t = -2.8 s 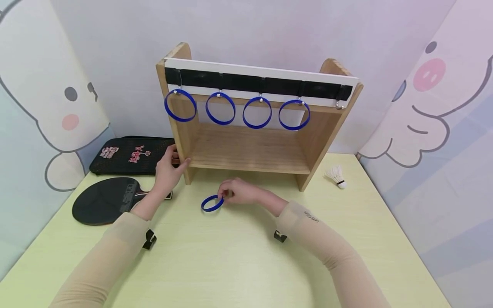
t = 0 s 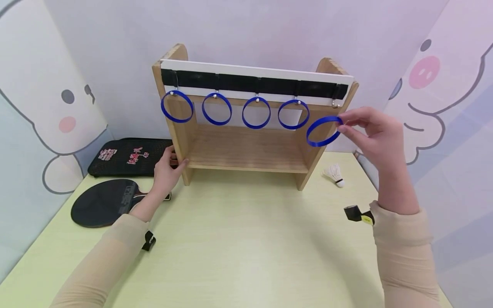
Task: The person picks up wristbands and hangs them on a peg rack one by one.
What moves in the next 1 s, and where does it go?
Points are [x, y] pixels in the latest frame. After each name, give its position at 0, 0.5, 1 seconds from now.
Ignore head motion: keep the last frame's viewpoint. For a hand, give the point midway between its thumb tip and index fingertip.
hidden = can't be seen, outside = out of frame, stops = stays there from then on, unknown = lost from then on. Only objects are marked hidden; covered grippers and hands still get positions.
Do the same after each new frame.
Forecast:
blue silicone wristband: [324, 131] [337, 114] [331, 118]
right hand: [344, 123] [357, 102] [349, 107]

